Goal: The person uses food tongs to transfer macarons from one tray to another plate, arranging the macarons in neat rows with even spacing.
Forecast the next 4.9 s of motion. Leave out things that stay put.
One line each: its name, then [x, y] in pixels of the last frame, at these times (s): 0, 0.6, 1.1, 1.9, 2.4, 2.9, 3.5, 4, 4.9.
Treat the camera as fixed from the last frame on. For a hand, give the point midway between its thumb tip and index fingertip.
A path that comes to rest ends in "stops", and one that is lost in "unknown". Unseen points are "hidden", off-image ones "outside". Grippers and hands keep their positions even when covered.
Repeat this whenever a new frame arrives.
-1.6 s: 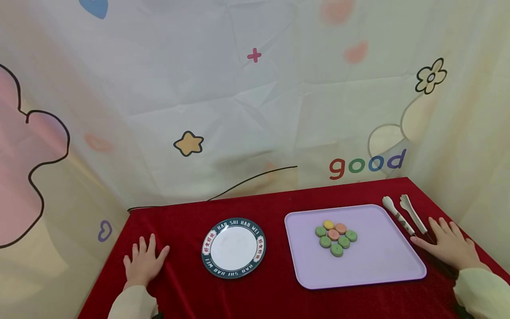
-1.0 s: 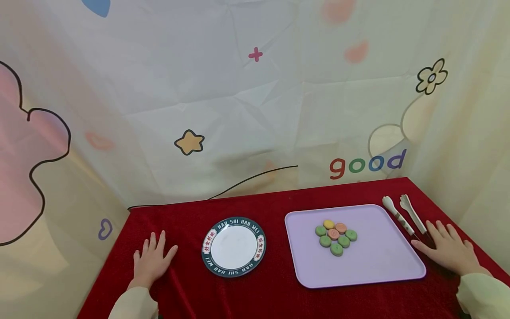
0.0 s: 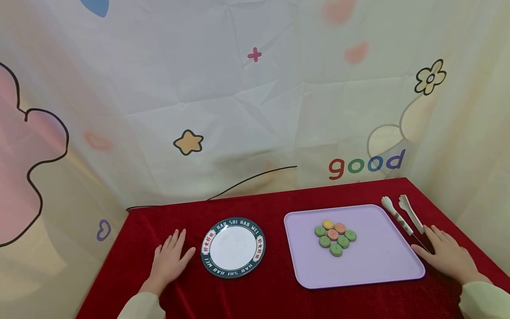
white food tongs: [404, 215] [404, 215] [404, 215] [404, 215] [405, 215] [405, 215] [405, 212] [400, 210] [386, 211]
left hand: [197, 233] [207, 235] [211, 235] stops
right hand: [409, 231] [407, 235] [410, 235] [415, 238] [416, 239] [418, 237] [419, 235] [416, 233] [407, 227]

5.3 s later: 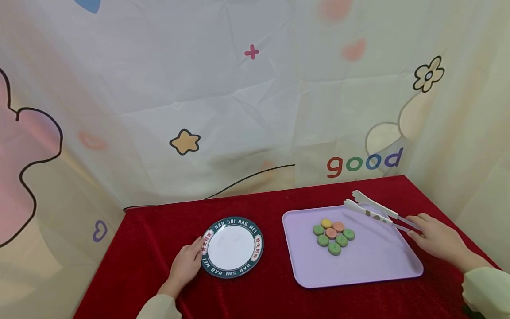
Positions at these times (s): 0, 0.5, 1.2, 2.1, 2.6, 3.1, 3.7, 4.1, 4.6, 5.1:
white food tongs: [378, 211] [370, 214] [364, 218] [359, 221] [356, 222] stops
right hand: [399, 225] [391, 225] [386, 226] [379, 227] [376, 226] stops

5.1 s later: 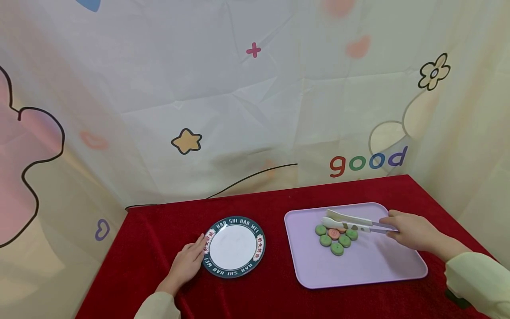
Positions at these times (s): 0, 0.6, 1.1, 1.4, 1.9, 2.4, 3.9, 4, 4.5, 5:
white food tongs: [357, 223] [356, 221] [348, 218] [340, 219] [329, 218] [315, 217] [276, 223] [275, 224] [267, 226] [257, 229]
yellow macaron: hidden [328, 215] [319, 213] [311, 214] [300, 213] [286, 213] [251, 222] [249, 223] [241, 226] [232, 230]
right hand: [376, 228] [375, 225] [369, 222] [362, 222] [351, 220] [338, 218] [300, 220] [299, 221] [290, 222] [280, 223]

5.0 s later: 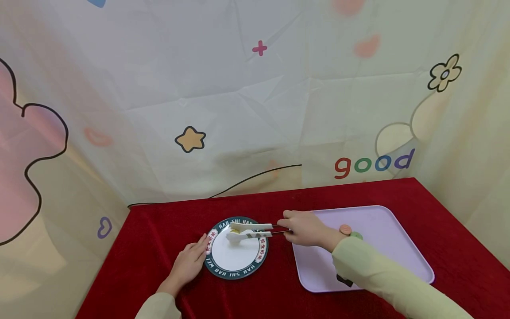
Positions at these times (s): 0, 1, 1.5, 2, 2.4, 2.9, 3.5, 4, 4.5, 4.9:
white food tongs: [261, 230] [248, 233] [245, 234] [245, 234] [249, 233] [255, 234] [264, 237] [273, 238] [282, 238] [288, 237]
yellow macaron: [234, 230] [225, 234] [221, 236] stops
right hand: [284, 225] [271, 228] [268, 229] [268, 229] [273, 226] [279, 227] [287, 228] [298, 230] [308, 231] [316, 230]

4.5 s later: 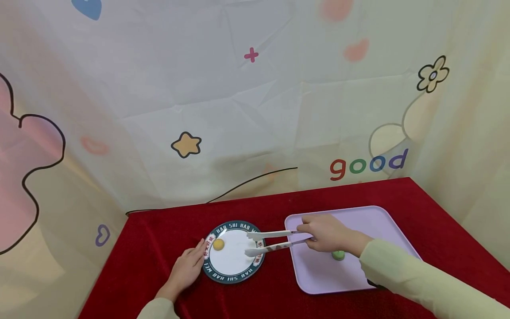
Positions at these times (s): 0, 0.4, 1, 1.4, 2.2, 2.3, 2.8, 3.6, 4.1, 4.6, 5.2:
white food tongs: [278, 240] [285, 239] [300, 236] [311, 235] [327, 234] [329, 234] [339, 232] [348, 229] stops
right hand: [304, 232] [311, 231] [325, 230] [334, 231] [349, 229] [351, 229] [360, 228] [368, 226] stops

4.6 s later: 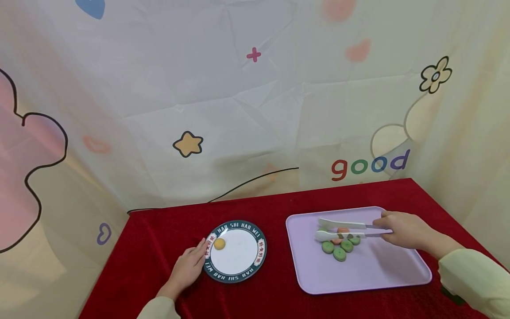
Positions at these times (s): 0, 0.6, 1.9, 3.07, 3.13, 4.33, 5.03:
white food tongs: [352, 230] [353, 230] [351, 224] [333, 220] [331, 220] [304, 219] [292, 221]
green macaron: [324, 231] [324, 230] [323, 223] [304, 220] [303, 220] [277, 220] [265, 223]
right hand: [370, 228] [371, 229] [370, 221] [352, 215] [351, 215] [326, 215] [313, 216]

